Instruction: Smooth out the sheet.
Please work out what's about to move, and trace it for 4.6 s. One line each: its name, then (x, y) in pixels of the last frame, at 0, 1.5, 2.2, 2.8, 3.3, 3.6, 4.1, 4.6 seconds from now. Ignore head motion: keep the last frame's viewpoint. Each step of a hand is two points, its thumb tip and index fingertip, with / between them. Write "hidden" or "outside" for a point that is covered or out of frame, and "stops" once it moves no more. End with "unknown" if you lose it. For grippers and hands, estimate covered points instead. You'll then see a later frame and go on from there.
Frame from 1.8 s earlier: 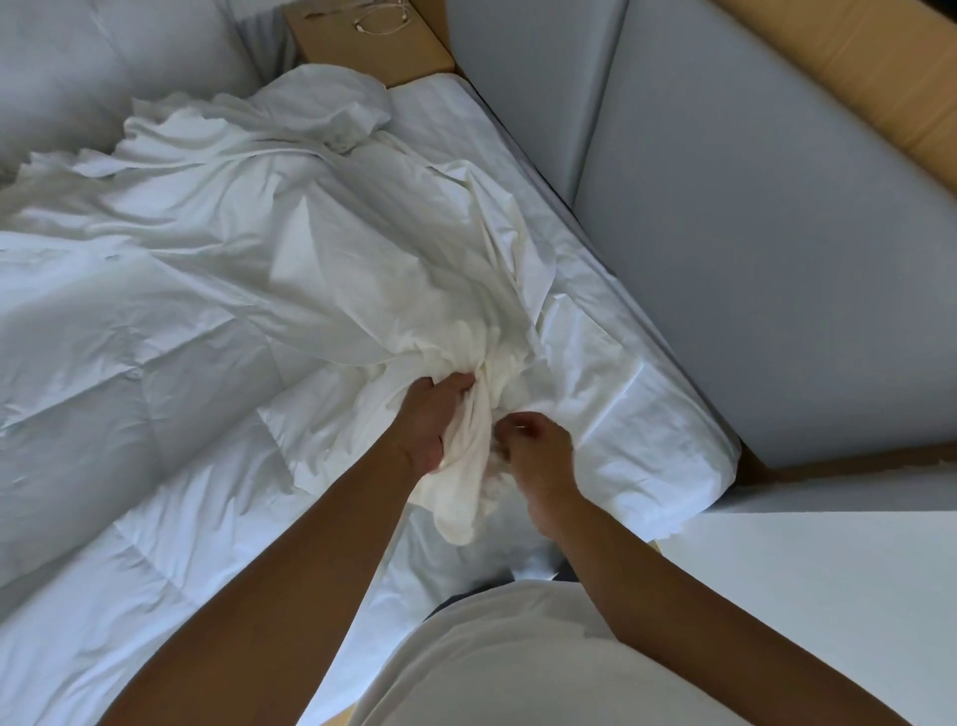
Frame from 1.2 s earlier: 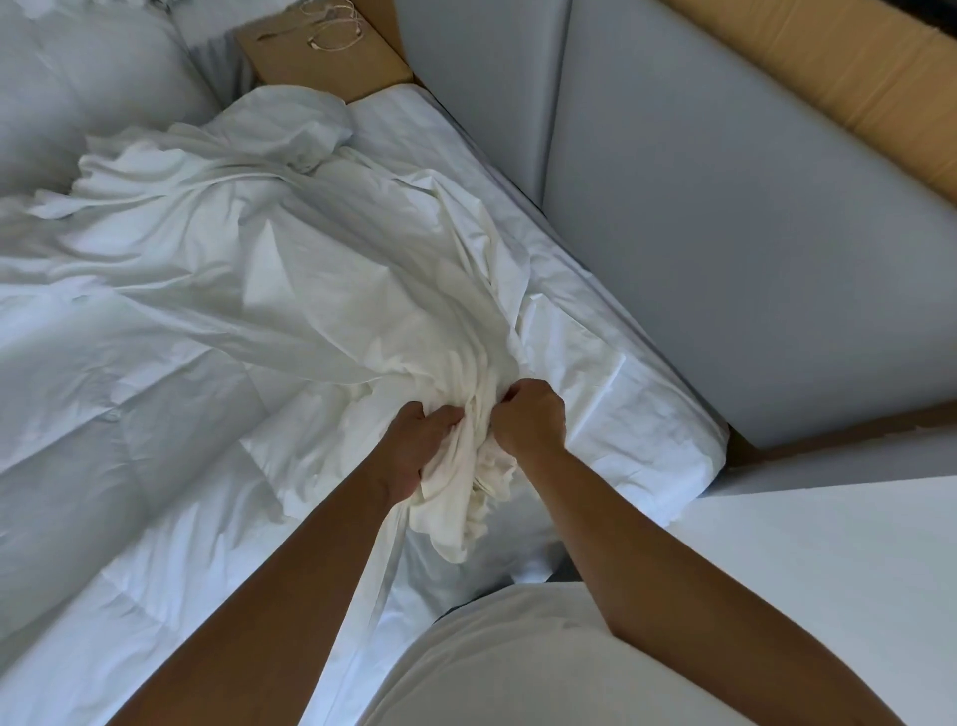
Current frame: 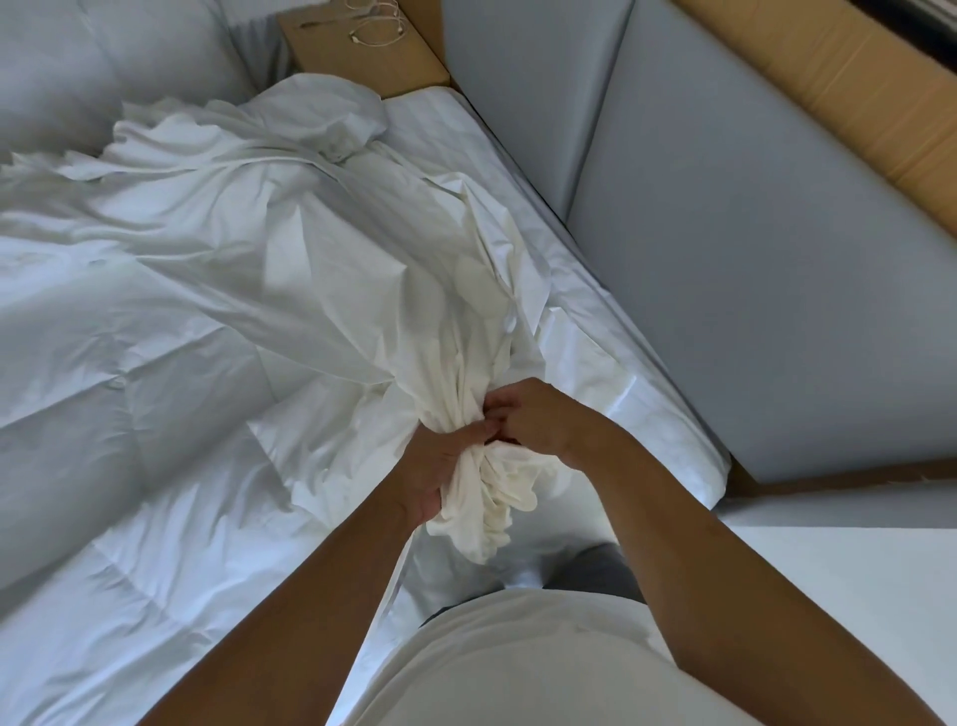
white duvet cover sheet: (366, 269) (363, 269) (351, 269) (353, 265) (365, 266) (374, 265) (407, 306) (417, 314)
left hand: (500, 426)/(501, 413) (490, 431)/(489, 414) (487, 420)/(487, 413) (479, 413)/(479, 402) (509, 443)/(505, 421) (525, 444)/(505, 445) (369, 519)/(399, 545) (472, 506)/(448, 532)
right hand: (493, 434)/(467, 423) (534, 425)/(533, 437) (465, 441)/(465, 441) (498, 430)/(508, 430) (484, 407)/(493, 448) (515, 390)/(520, 425) (565, 363)/(591, 390) (531, 420)/(552, 405)

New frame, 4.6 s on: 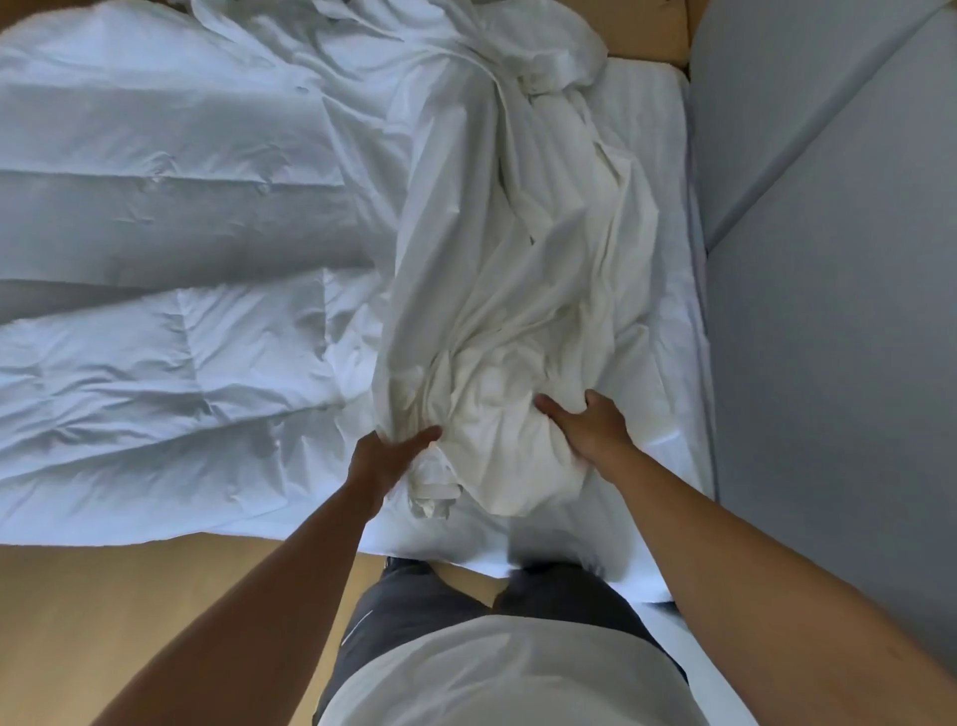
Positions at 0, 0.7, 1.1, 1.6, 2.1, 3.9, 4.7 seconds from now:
white duvet cover sheet: (493, 240) (495, 256) (440, 272) (433, 290) (389, 339) (244, 415) (223, 385)
white quilted duvet: (187, 292) (187, 292) (187, 292) (187, 292) (187, 292) outside (62, 348)
left hand: (439, 428)/(410, 439) (412, 417)/(398, 438) (164, 400)/(176, 444) (296, 455)/(267, 445) (110, 418)/(94, 442) (101, 467)/(127, 459) (165, 462)/(186, 455)
right hand: (535, 391)/(571, 399) (492, 384)/(525, 409) (604, 316)/(634, 338) (521, 404)/(550, 449) (575, 410)/(624, 463) (186, 521)/(193, 516) (181, 592)/(164, 582)

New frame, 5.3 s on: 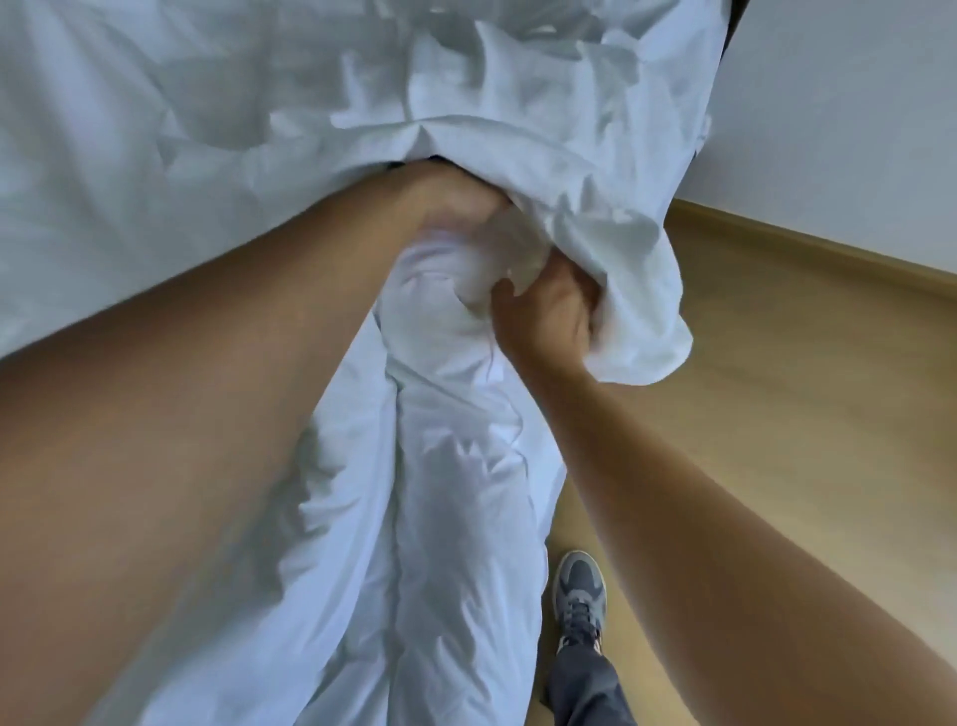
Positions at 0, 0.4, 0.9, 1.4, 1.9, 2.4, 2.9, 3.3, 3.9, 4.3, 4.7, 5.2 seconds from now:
white duvet cover sheet: (434, 97) (428, 87) (434, 105) (418, 134) (427, 160) (395, 240) (240, 172) (174, 247) (94, 337) (33, 356) (126, 362) (156, 318)
white quilted duvet: (321, 509) (339, 506) (178, 433) (195, 512) (193, 542) (174, 590) (94, 625) stops
left hand: (502, 193)/(493, 200) (490, 297)/(469, 224) (525, 256)/(474, 202) (442, 327)/(455, 323) (461, 456)/(422, 434) (392, 545)/(397, 478) (201, 397)/(219, 396) unknown
right hand: (504, 286)/(560, 234) (586, 244)/(581, 219) (553, 337)/(544, 349) (527, 433)/(506, 431) (456, 361)/(493, 322) (459, 467)/(475, 475) (291, 316)/(287, 310) unknown

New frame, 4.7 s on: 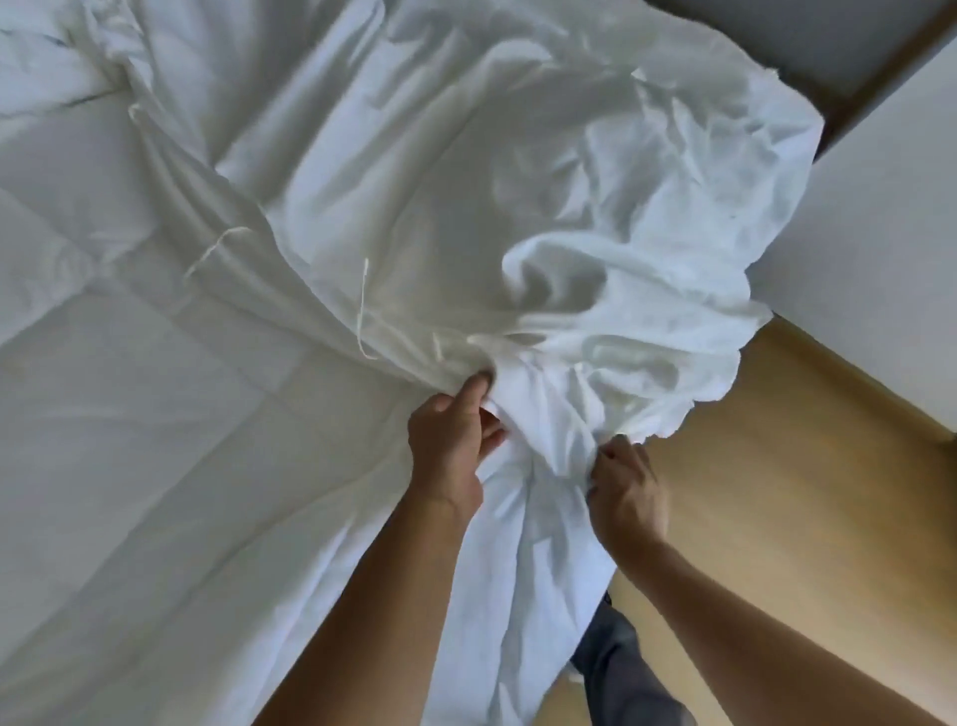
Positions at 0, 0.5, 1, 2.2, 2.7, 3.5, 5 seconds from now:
white duvet cover sheet: (493, 202) (549, 178) (586, 95) (592, 58) (613, 82) outside outside
left hand: (494, 376)/(491, 389) (506, 469)/(487, 480) (678, 210)/(616, 157) (587, 82)/(571, 51) (680, 146)/(674, 130) outside outside
right hand: (613, 497)/(603, 488) (620, 498)/(583, 488) (774, 260)/(751, 241) (718, 135)/(746, 105) (731, 179)/(731, 203) outside outside

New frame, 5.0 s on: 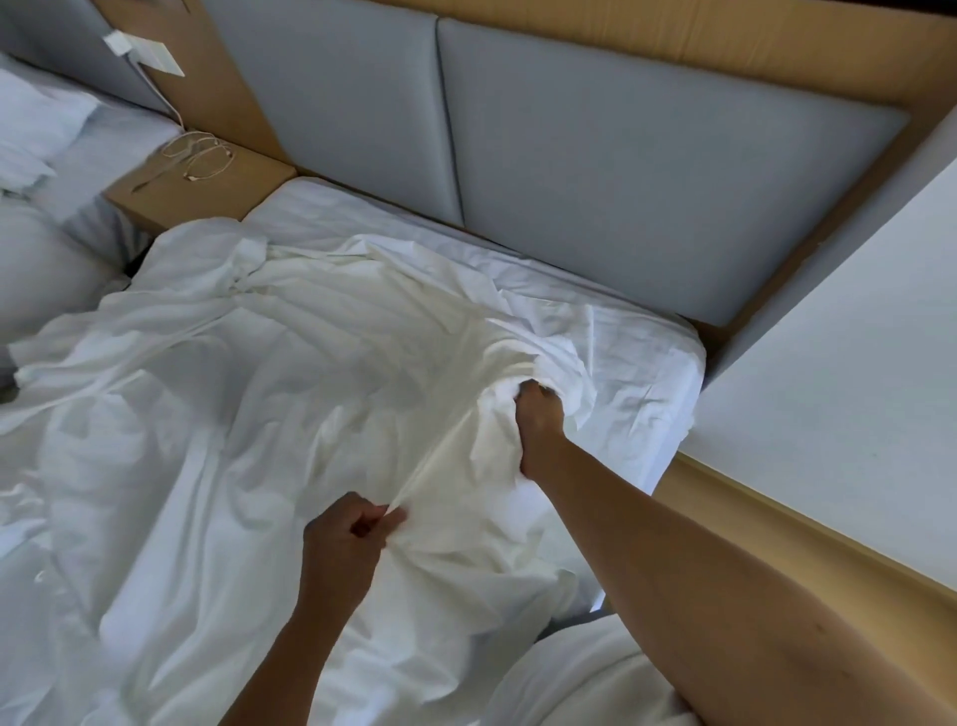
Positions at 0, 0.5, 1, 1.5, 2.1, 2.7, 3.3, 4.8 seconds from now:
white duvet cover sheet: (307, 449) (302, 463) (315, 439) (314, 434) (300, 460) (287, 466) (306, 457) (320, 447)
left hand: (400, 516)/(374, 535) (464, 425)/(455, 426) (440, 366)/(431, 379) (417, 360)/(409, 374) (426, 408)/(425, 420) (400, 527)/(391, 542) (421, 353)/(411, 371) (425, 406)/(426, 420)
right hand: (519, 392)/(512, 393) (484, 395)/(468, 407) (499, 418)/(494, 443) (489, 589)/(488, 588) (455, 380)/(441, 419) (477, 391)/(467, 398) (500, 439)/(492, 440) (503, 357)/(517, 393)

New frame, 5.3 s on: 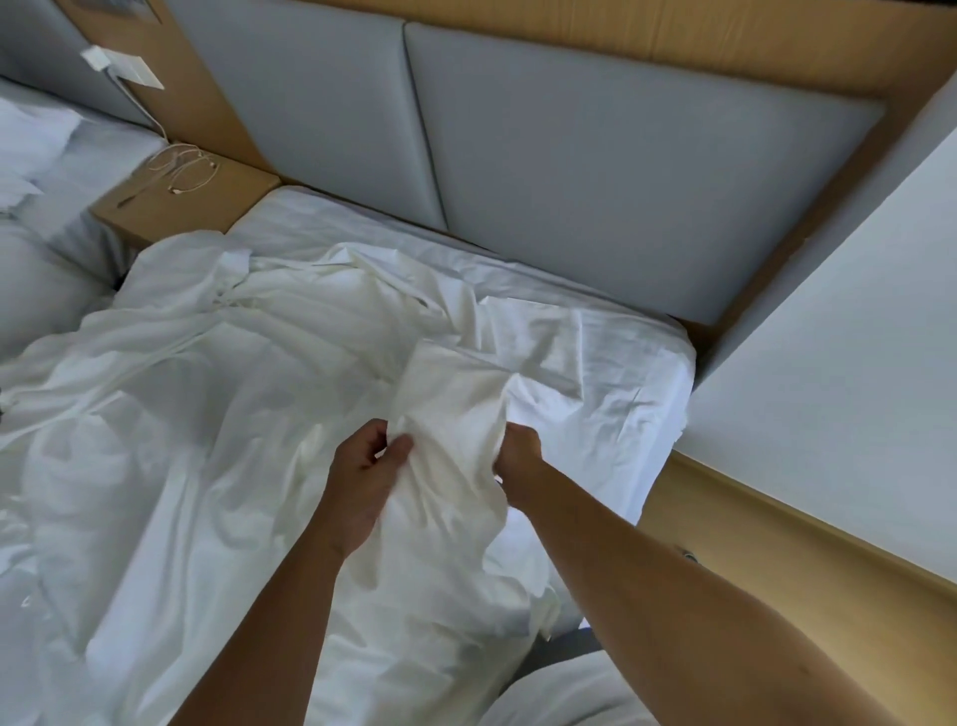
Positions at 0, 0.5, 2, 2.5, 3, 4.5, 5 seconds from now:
white duvet cover sheet: (292, 464) (267, 475) (261, 473) (259, 468) (264, 464) (259, 450) (274, 456)
left hand: (412, 434)/(402, 455) (382, 449)/(375, 472) (436, 387)/(427, 403) (423, 414)/(394, 434) (433, 438)/(436, 427) (394, 428)/(396, 412) (490, 379)/(480, 371)
right hand: (488, 431)/(477, 426) (471, 425)/(454, 428) (499, 418)/(480, 421) (492, 364)/(480, 395) (501, 388)/(501, 388) (477, 386)/(490, 397) (504, 356)/(500, 362)

